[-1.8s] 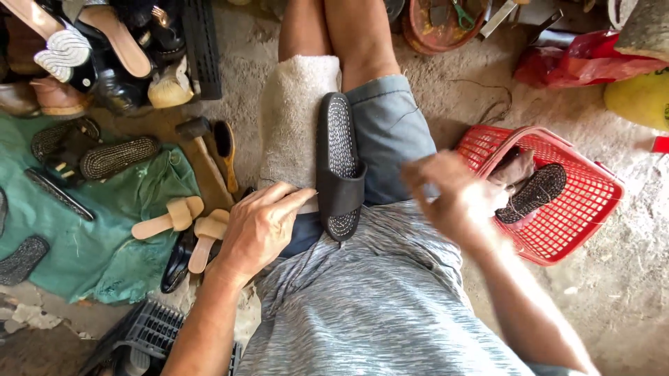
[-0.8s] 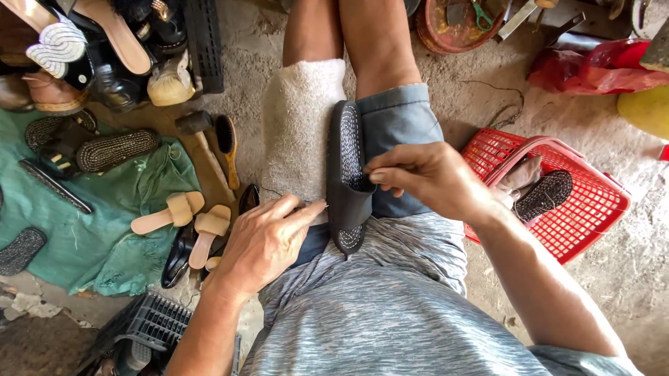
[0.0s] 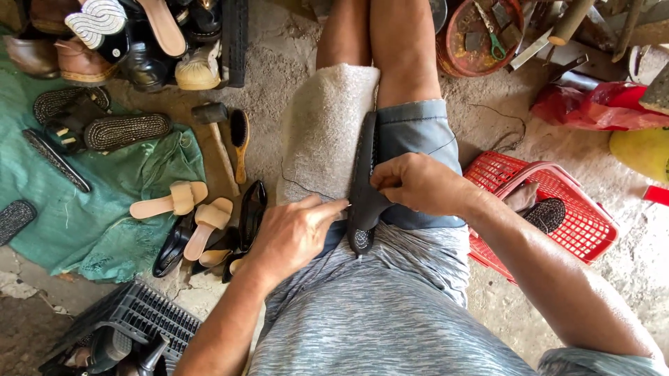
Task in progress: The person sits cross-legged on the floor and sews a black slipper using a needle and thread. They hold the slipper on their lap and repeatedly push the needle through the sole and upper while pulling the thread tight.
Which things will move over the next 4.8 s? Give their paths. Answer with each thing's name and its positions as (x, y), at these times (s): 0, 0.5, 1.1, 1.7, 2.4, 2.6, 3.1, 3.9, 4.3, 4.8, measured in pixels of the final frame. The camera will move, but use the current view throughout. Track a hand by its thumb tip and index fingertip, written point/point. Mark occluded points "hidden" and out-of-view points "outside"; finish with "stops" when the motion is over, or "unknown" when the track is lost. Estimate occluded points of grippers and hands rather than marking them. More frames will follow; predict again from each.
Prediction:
black slide slipper: (365, 184) (366, 183) (369, 186) (366, 186) (368, 179) (366, 179) (364, 185) (399, 180) (399, 180) (401, 189)
sewing awl needle: (343, 206) (348, 206) (343, 209) (316, 214) (300, 215) (266, 218) (280, 224) (301, 220) (324, 214) (371, 215)
black sewing thread: (308, 188) (311, 190) (312, 188) (318, 189) (316, 194) (316, 203) (319, 199) (324, 182) (335, 175) (332, 194)
left hand: (331, 214)/(349, 206) (337, 229)/(350, 207) (347, 214)/(342, 214) (340, 221)/(299, 227) (340, 227)/(286, 224) (297, 234)/(249, 232) (316, 229)/(282, 228) (326, 224)/(295, 229) (345, 208)/(350, 200) (384, 210)/(389, 204)
right hand: (383, 193)/(366, 187) (393, 190)/(376, 188) (394, 191)/(399, 195) (381, 192)/(385, 192) (360, 234)/(345, 186) (355, 235)/(345, 184) (396, 191)/(411, 188) (485, 141)/(498, 159) (456, 165)/(458, 153) (414, 206)/(409, 200)

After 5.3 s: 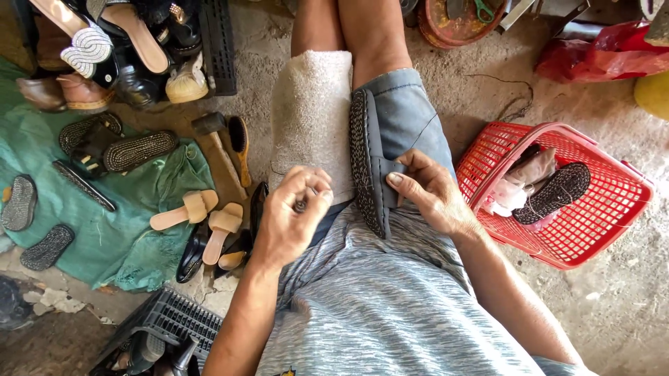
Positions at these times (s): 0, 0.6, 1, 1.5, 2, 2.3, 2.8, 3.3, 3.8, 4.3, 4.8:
black slide slipper: (370, 164) (371, 164) (368, 163) (367, 164) (351, 169) (333, 167) (329, 158) (330, 152) (334, 158) (339, 157) (340, 153)
sewing awl needle: (301, 204) (341, 203) (336, 235) (339, 200) (246, 227) (121, 267) (218, 238) (317, 208) (319, 210) (320, 212) (325, 210)
black sewing thread: (284, 174) (284, 174) (284, 174) (284, 174) (299, 203) (298, 202) (292, 189) (405, 118) (373, 99) (273, 185) (277, 182)
left hand: (327, 193)/(329, 193) (360, 196)/(359, 186) (365, 240)/(368, 245) (352, 192)/(354, 179) (269, 233)/(270, 246) (128, 249)/(134, 263) (269, 205)/(253, 177) (347, 214)/(313, 179) (259, 207)/(281, 216) (343, 203)/(316, 217) (343, 202)/(320, 216)
right hand: (388, 177)/(389, 177) (389, 175)/(388, 175) (386, 181)/(386, 176) (383, 184)/(385, 177) (353, 193)/(365, 191) (363, 191)/(365, 184) (359, 166)/(370, 162) (417, 86)/(448, 95) (364, 154)/(360, 142) (350, 164)/(379, 159) (367, 135)/(396, 136)

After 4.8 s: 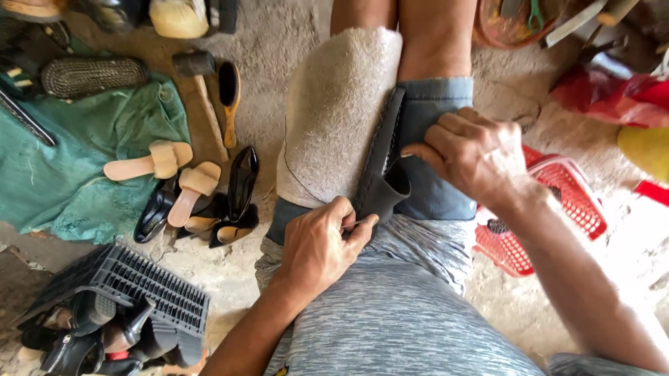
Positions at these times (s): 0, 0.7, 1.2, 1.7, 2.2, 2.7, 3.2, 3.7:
black slide slipper: (382, 165) (394, 178) (396, 177) (390, 177) (379, 172) (382, 171) (381, 184) (382, 177)
sewing awl needle: (351, 225) (357, 230) (361, 224) (356, 224) (350, 213) (347, 206) (337, 209) (350, 203)
black sewing thread: (303, 185) (370, 215) (370, 215) (370, 215) (370, 215) (370, 215) (370, 215) hidden
left hand: (373, 220)/(345, 230) (323, 261)/(345, 232) (333, 248)/(359, 221) (329, 252)/(354, 221) (324, 231)/(351, 212) (329, 211)/(355, 201) (327, 216)/(339, 211) (338, 213)/(352, 204)
right hand: (410, 148)/(441, 156) (397, 238)/(395, 202) (395, 240)/(397, 198) (384, 235)/(398, 192) (366, 243)/(385, 185) (370, 236)/(386, 183) (413, 253)/(410, 246) (401, 232)/(390, 221)

